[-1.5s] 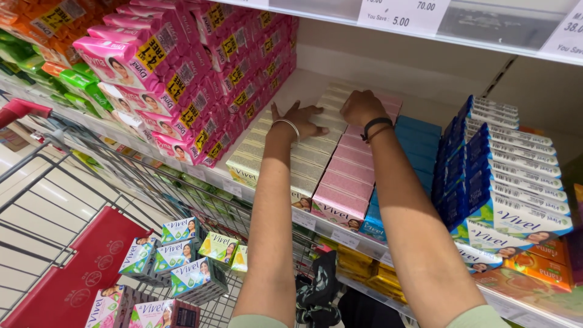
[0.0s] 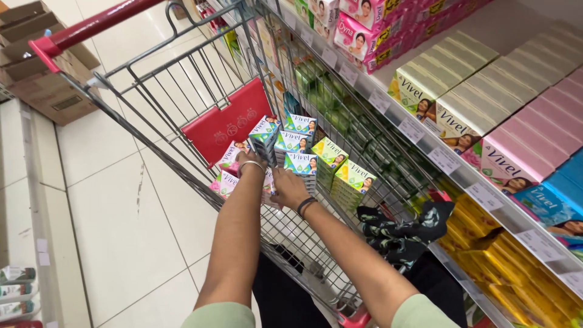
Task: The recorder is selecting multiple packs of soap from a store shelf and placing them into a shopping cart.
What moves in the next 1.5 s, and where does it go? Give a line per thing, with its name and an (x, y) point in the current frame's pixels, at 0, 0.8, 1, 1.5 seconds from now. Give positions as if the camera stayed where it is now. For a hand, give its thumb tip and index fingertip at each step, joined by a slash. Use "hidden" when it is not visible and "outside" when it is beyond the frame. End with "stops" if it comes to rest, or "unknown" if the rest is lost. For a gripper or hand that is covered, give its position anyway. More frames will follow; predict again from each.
pink Vivel soap multipack: (270, 189) (349, 218) (346, 219) (377, 197)
left hand: (260, 170)/(263, 165) (340, 235)/(338, 202) (336, 230)/(337, 198) (381, 220)/(377, 180)
right hand: (274, 200)/(275, 168) (376, 236)/(384, 200) (393, 222)/(394, 213) (391, 185)/(404, 166)

